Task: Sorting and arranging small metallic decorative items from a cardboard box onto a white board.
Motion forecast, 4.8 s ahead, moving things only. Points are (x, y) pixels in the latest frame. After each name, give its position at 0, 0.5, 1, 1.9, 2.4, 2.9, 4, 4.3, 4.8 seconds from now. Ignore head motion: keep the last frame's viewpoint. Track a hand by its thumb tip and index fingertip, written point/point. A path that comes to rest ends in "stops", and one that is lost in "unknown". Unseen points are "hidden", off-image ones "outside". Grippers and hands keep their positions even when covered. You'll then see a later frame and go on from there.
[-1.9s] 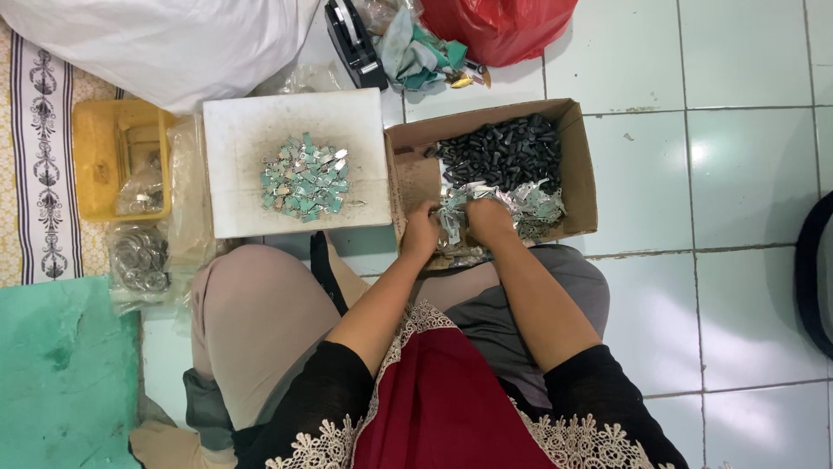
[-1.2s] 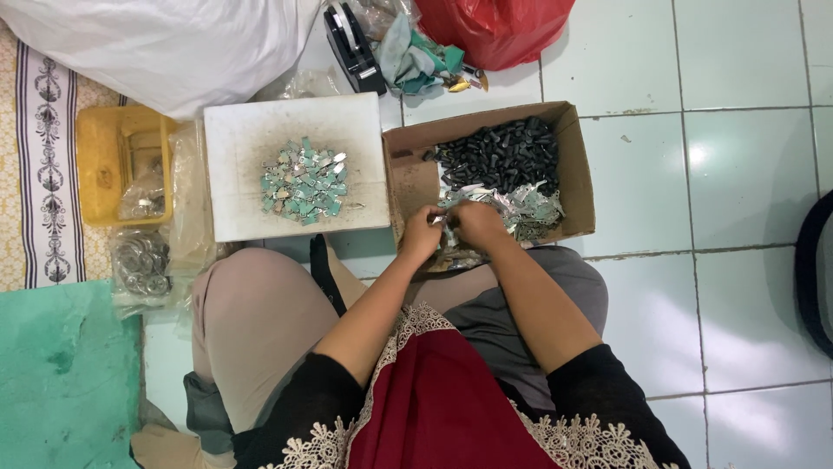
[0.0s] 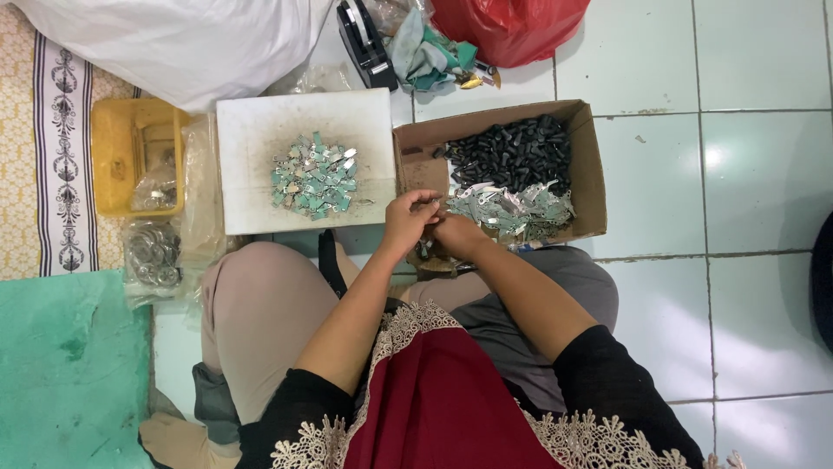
small clear plastic bag: hidden hidden hidden hidden hidden (179, 246) (361, 298) (367, 261) (384, 269)
bunch of small silver and green metal pieces: (433, 221) (434, 220) (444, 203) (291, 182) hidden hidden hidden hidden hidden
left hand: (437, 203)/(439, 194) (438, 205)/(439, 196) (425, 205)/(422, 187) (192, 237)/(174, 213) (218, 236)/(218, 232) (144, 233)/(139, 222) (368, 278)/(357, 298) (365, 278)/(347, 285) (378, 292)/(377, 272)
right hand: (436, 243)/(436, 235) (438, 247)/(436, 237) (449, 204)/(455, 195) (294, 187)/(284, 173) (219, 236)/(222, 229) (179, 231)/(175, 222) (357, 301)/(367, 285) (382, 272)/(394, 270) (394, 254)/(407, 221)

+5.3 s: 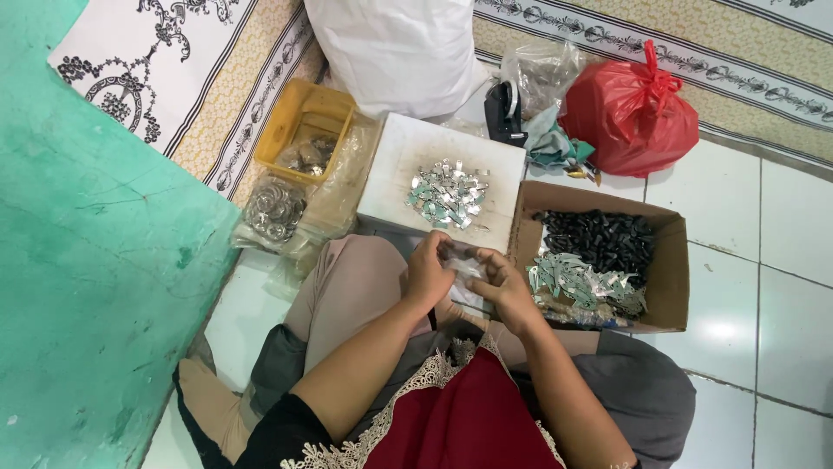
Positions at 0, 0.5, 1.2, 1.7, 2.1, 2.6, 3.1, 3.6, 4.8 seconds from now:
small clear plastic bag: (463, 276) (471, 282) (470, 271) (429, 238) (409, 203) (423, 203) (425, 204) (420, 214) (441, 210)
left hand: (448, 266)/(448, 247) (468, 284)/(469, 263) (463, 272)/(467, 276) (415, 229)/(420, 230) (402, 204)/(399, 192) (420, 211)/(415, 196) (426, 214)/(415, 194) (422, 217)/(415, 201) (435, 217)/(426, 197)
right hand: (461, 288)/(466, 252) (469, 287)/(475, 260) (470, 284)/(470, 273) (465, 226)/(472, 214) (446, 218)/(443, 194) (459, 200)/(454, 197) (460, 180)/(464, 168) (435, 217)/(424, 214) (461, 212)/(466, 195)

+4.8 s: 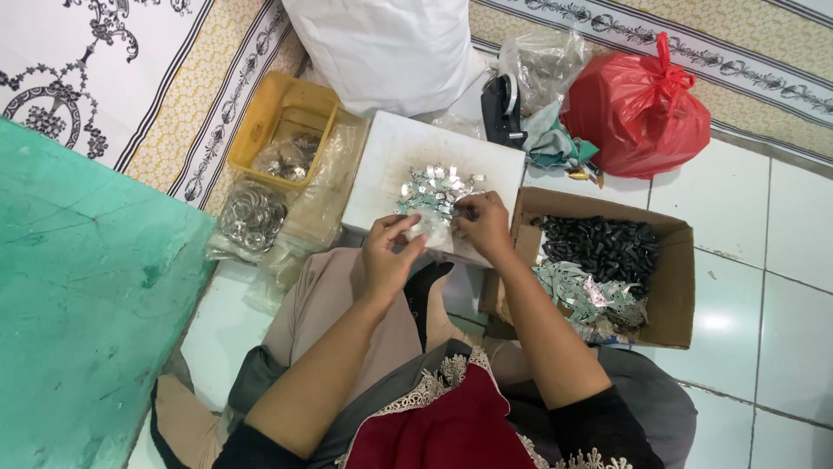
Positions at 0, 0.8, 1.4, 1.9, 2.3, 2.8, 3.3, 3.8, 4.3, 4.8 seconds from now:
small clear plastic bag: (431, 229) (435, 229) (428, 220) (426, 219) (427, 220) (427, 219) (421, 221) stops
left hand: (424, 237)/(415, 214) (433, 234)/(419, 207) (426, 233)/(414, 203) (423, 232)/(412, 203) (423, 233)/(414, 205) (424, 233)/(414, 204) (422, 229)/(408, 202) stops
right hand: (454, 223)/(460, 204) (428, 218)/(434, 198) (432, 215)/(435, 199) (442, 211)/(445, 179) (450, 207)/(449, 188) (461, 196)/(464, 173) (424, 219)/(429, 194) (444, 196)/(442, 182) (442, 209)/(426, 191) (442, 205)/(437, 193)

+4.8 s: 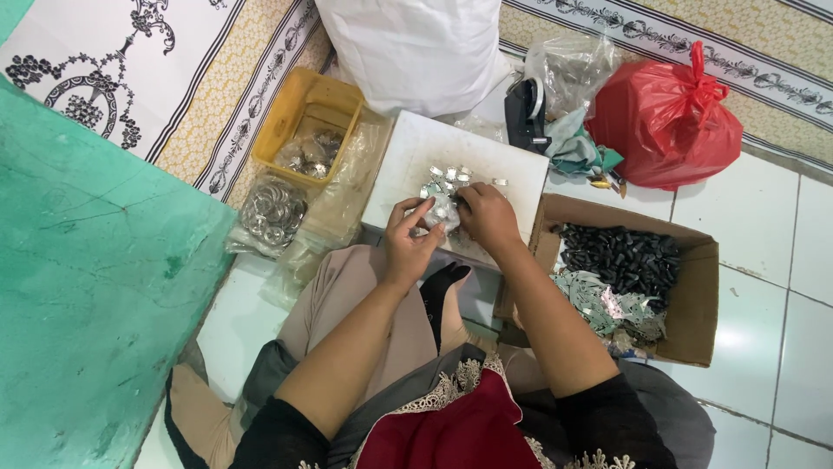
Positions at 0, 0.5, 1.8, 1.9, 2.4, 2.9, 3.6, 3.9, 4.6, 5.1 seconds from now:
right hand: (463, 205)/(459, 193) (480, 187)/(481, 177) (445, 215)/(441, 197) (446, 213)/(439, 195) (475, 204)/(474, 184) (469, 220)/(472, 201) (481, 205)/(481, 197) (486, 203)/(489, 191) (441, 222)/(438, 210) (448, 191)/(438, 168)

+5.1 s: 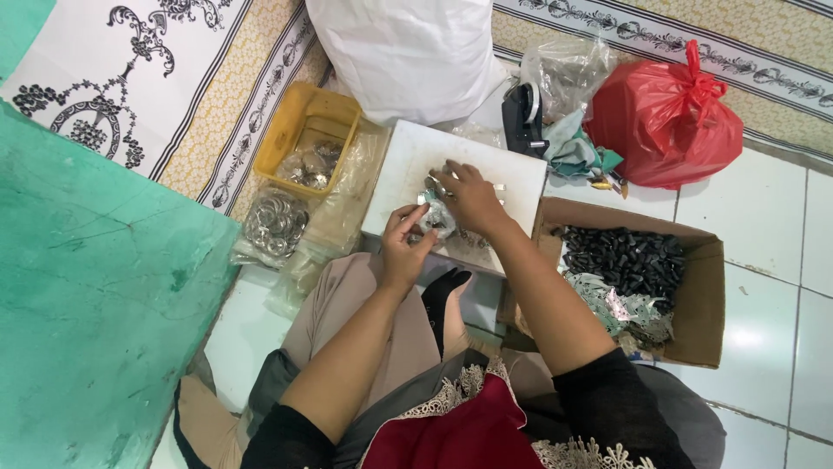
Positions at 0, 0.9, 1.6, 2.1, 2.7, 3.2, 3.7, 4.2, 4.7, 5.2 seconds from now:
left hand: (434, 230)/(423, 204) (437, 233)/(425, 205) (436, 230)/(424, 202) (438, 227)/(431, 211) (423, 215)/(422, 212) (420, 213)/(418, 208) (429, 224)/(413, 205) (425, 223)/(411, 214) (419, 215)/(412, 203) (433, 220)/(426, 205)
right hand: (444, 198)/(434, 176) (467, 197)/(467, 185) (448, 218)/(439, 211) (445, 220)/(439, 206) (448, 208)/(451, 197) (434, 221)/(427, 199) (492, 204)/(499, 194) (570, 247)/(575, 234) (451, 227)/(454, 203) (474, 208)/(472, 196)

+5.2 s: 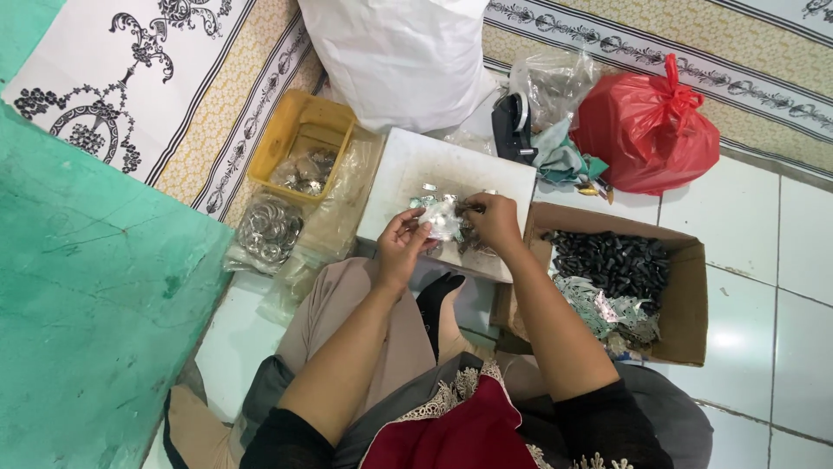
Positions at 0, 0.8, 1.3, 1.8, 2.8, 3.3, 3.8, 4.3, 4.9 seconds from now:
right hand: (467, 212)/(466, 201) (445, 219)/(438, 209) (438, 221)/(432, 198) (433, 212)/(435, 193) (452, 220)/(447, 220) (462, 221)/(458, 209) (468, 213)/(463, 205) (471, 195)/(479, 182) (446, 220)/(434, 202)

